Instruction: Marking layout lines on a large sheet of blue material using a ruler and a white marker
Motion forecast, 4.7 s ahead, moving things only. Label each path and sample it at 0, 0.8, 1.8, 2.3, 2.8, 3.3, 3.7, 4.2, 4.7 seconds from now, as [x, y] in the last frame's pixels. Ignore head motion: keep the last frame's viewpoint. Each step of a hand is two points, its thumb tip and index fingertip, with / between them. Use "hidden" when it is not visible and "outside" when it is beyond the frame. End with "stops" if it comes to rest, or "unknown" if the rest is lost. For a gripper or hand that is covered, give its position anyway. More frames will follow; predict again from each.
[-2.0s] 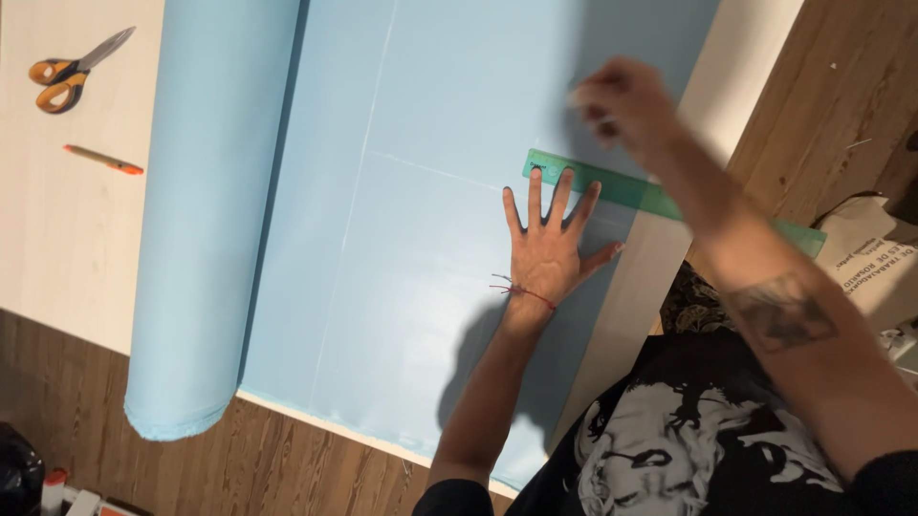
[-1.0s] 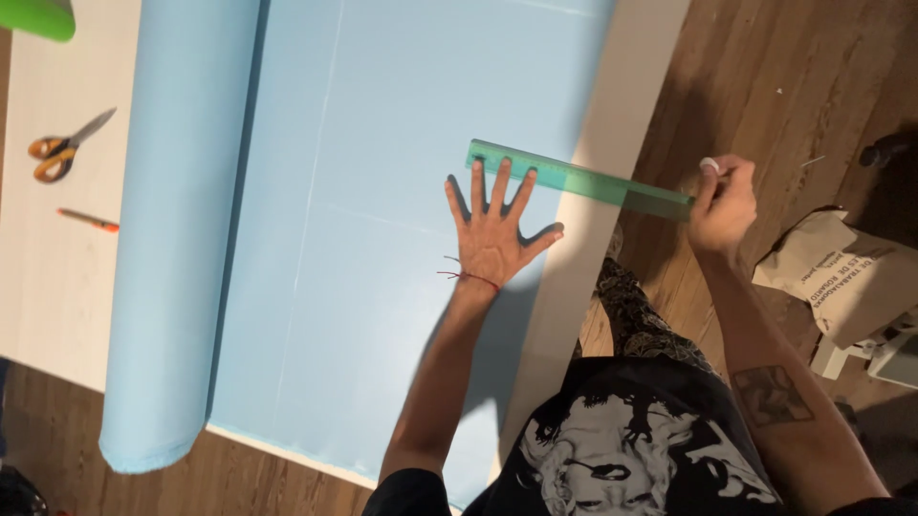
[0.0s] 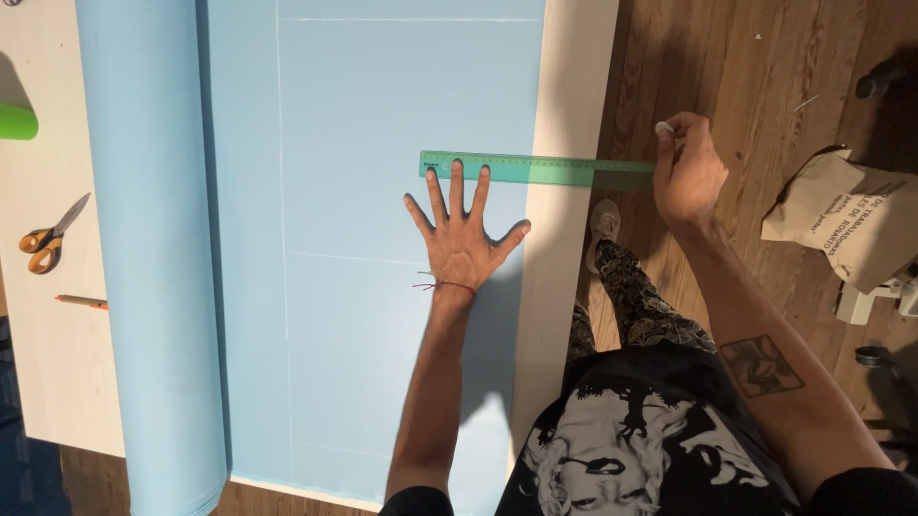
green transparent ruler: [551, 171] [555, 167] [550, 170] [548, 171] [551, 170] [556, 156] [556, 94] [559, 86] [558, 83]
white tailor's chalk: [663, 128] [504, 88] [431, 140] [430, 137] [582, 121] [670, 121] [673, 60] [678, 49] [680, 45]
left hand: [530, 225]/[487, 169] [531, 221]/[483, 164] [529, 224]/[480, 166] [527, 225]/[477, 168] [527, 223]/[481, 166] [533, 212]/[486, 154] [532, 154]/[490, 94] [534, 149]/[493, 85] [533, 147]/[493, 82]
right hand: [665, 127]/[672, 123] [508, 89]/[521, 90] [435, 135]/[435, 139] [432, 131]/[433, 135] [581, 92]/[582, 87] [675, 120]/[678, 121] [677, 56]/[684, 51] [680, 50]/[688, 42] [679, 46]/[687, 40]

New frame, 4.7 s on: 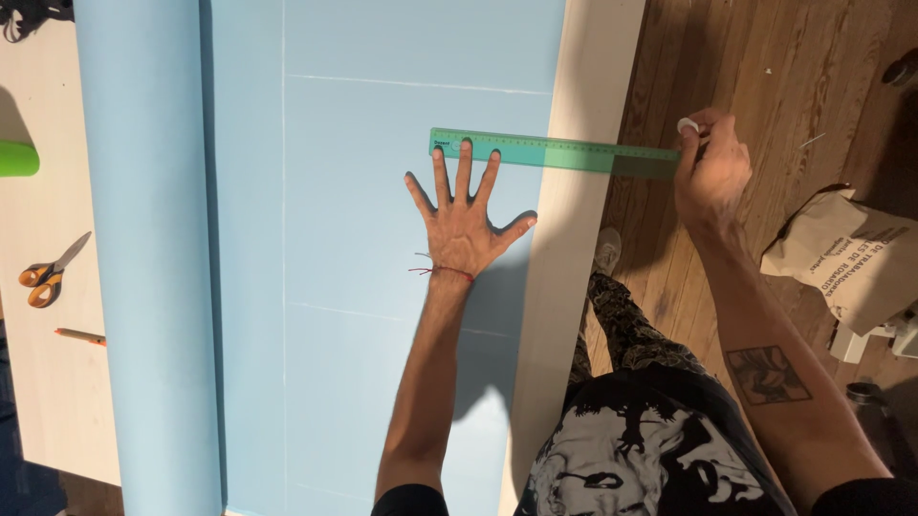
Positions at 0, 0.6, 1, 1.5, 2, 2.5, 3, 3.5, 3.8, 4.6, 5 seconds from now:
green transparent ruler: [564, 155] [584, 152] [568, 155] [565, 159] [569, 161] [565, 158] [567, 154] [571, 83] [573, 73] [576, 77] [593, 79]
white tailor's chalk: [687, 125] [497, 114] [444, 124] [444, 122] [447, 122] [484, 77] [678, 127] [687, 53] [683, 42] [681, 48] [660, 24]
left hand: [535, 218]/[498, 153] [541, 217]/[498, 152] [536, 215]/[492, 155] [535, 215]/[491, 157] [536, 216]/[492, 154] [534, 216]/[491, 154] [536, 219]/[497, 152] [550, 155]/[509, 81] [546, 145]/[508, 73] stops
right hand: [686, 125]/[694, 121] [500, 112]/[512, 112] [451, 114]/[453, 118] [451, 114]/[451, 118] [451, 113]/[453, 118] [480, 73]/[493, 70] [697, 118]/[693, 121] [693, 45]/[696, 43] [682, 42]/[684, 39] [684, 46]/[684, 43] [666, 20]/[671, 19]

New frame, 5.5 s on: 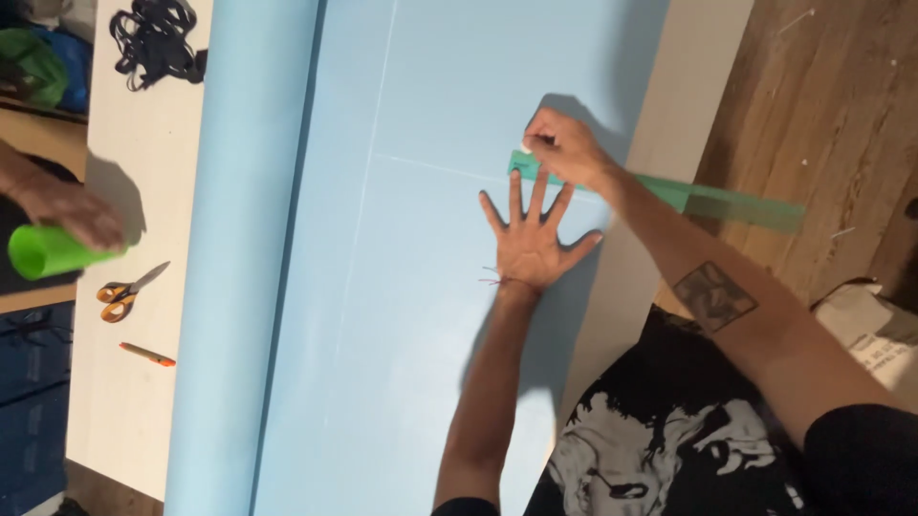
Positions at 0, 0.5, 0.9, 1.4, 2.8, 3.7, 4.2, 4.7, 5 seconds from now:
green transparent ruler: [656, 191] [649, 191] [651, 193] [648, 193] [648, 141] [651, 119] [653, 116] [678, 111] [675, 111]
white tailor's chalk: [525, 146] [519, 147] [522, 144] [524, 140] [762, 127] [764, 104] [775, 88] [544, 75] [540, 79]
left hand: [599, 237]/[573, 183] [600, 235]/[569, 179] [603, 238]/[571, 181] [602, 240]/[570, 182] [617, 200]/[585, 132] [616, 179]/[590, 108] [621, 175]/[592, 104] stops
right hand: [530, 143]/[528, 131] [526, 140]/[528, 146] [527, 136]/[527, 142] [529, 133]/[529, 138] [771, 112]/[774, 125] [771, 102]/[774, 99] [785, 83]/[790, 91] [542, 67]/[544, 58] [540, 71]/[542, 62]

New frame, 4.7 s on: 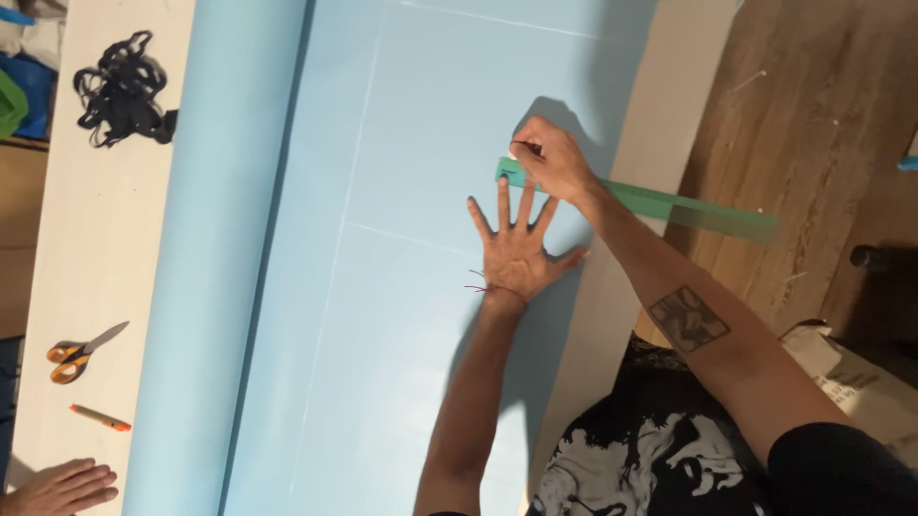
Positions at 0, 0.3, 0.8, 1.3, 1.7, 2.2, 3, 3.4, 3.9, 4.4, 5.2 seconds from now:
green transparent ruler: [637, 199] [635, 200] [634, 202] [636, 202] [637, 201] [625, 200] [648, 125] [647, 118] stops
white tailor's chalk: [514, 153] [511, 155] [513, 151] [515, 148] [527, 142] [733, 191] [757, 112] [753, 108] [752, 103] stops
left hand: [588, 258]/[562, 195] [587, 254]/[560, 192] [588, 254]/[560, 191] [589, 253]/[563, 189] [588, 253]/[562, 187] [588, 254]/[559, 190] [608, 185]/[586, 116] [611, 180]/[587, 110] [613, 173]/[582, 104] stops
right hand: [512, 148]/[514, 138] [511, 148]/[513, 139] [508, 146]/[514, 133] [506, 146]/[514, 133] [526, 135]/[527, 126] [742, 188]/[748, 191] [765, 103]/[766, 112] [763, 102]/[764, 107] [761, 99]/[762, 97] stops

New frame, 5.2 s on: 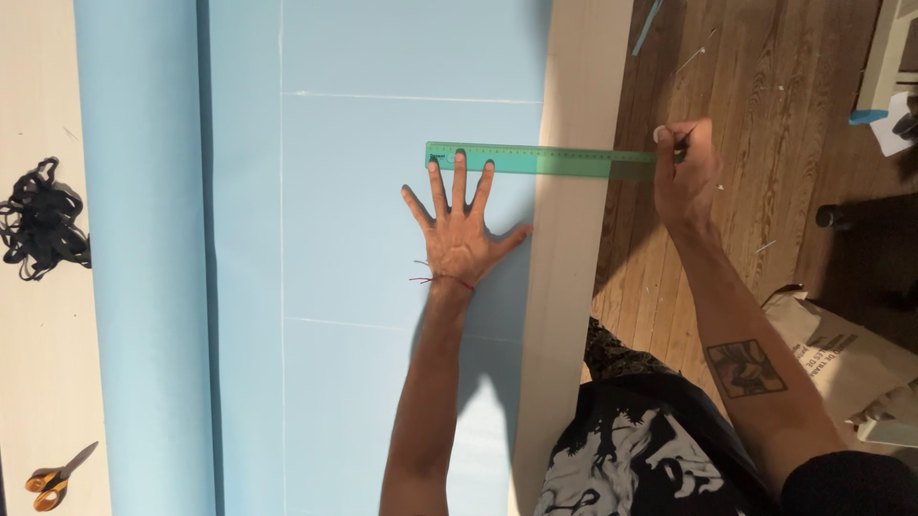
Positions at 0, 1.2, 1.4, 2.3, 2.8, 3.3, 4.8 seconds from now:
green transparent ruler: [554, 162] [572, 158] [570, 159] [565, 159] [565, 161] [568, 162] [520, 394]
white tailor's chalk: [660, 133] [491, 109] [436, 131] [437, 132] [439, 133] [437, 132] [510, 304]
left hand: [532, 228]/[490, 164] [536, 226]/[491, 159] [537, 224]/[492, 160] [535, 224]/[492, 159] [535, 223]/[490, 160] [535, 221]/[491, 161] [563, 448]/[516, 436]
right hand: [665, 127]/[669, 130] [496, 108]/[511, 133] [436, 125]/[439, 125] [440, 123]/[442, 128] [442, 122]/[443, 127] [440, 121]/[458, 139] [511, 313]/[507, 289]

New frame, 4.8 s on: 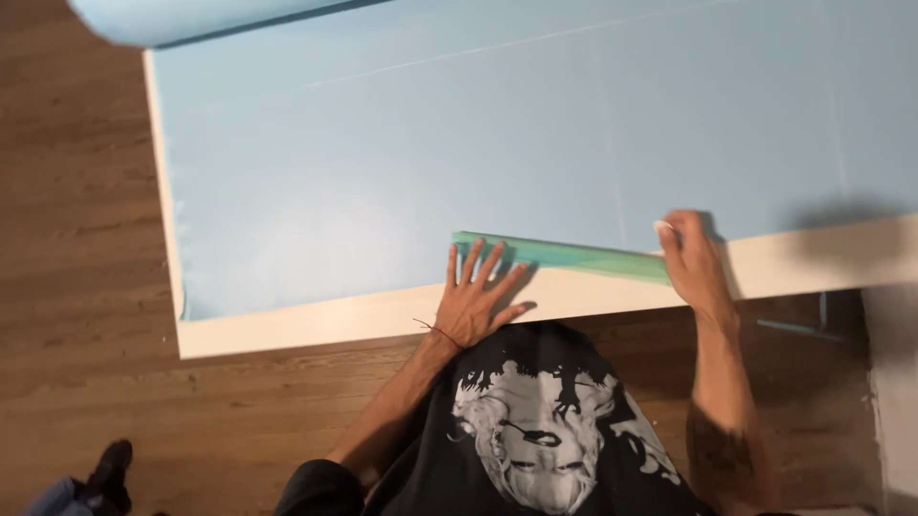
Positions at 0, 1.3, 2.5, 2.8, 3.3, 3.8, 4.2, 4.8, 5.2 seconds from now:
green transparent ruler: [571, 257] [510, 190] [514, 189] [514, 189] [514, 188] [515, 186] [513, 186] stops
white tailor's chalk: [661, 225] [618, 206] [622, 202] [621, 202] [621, 203] [622, 202] [624, 196] [416, 189] hidden
left hand: [531, 306]/[531, 262] [497, 255]/[473, 207] stops
right hand: [661, 227]/[669, 221] [615, 206]/[617, 206] [619, 204]/[620, 203] [618, 204]/[620, 203] [618, 203]/[620, 204] [620, 202]/[620, 203] [622, 195]/[624, 196] [417, 194]/[413, 188] [416, 194]/[417, 194]

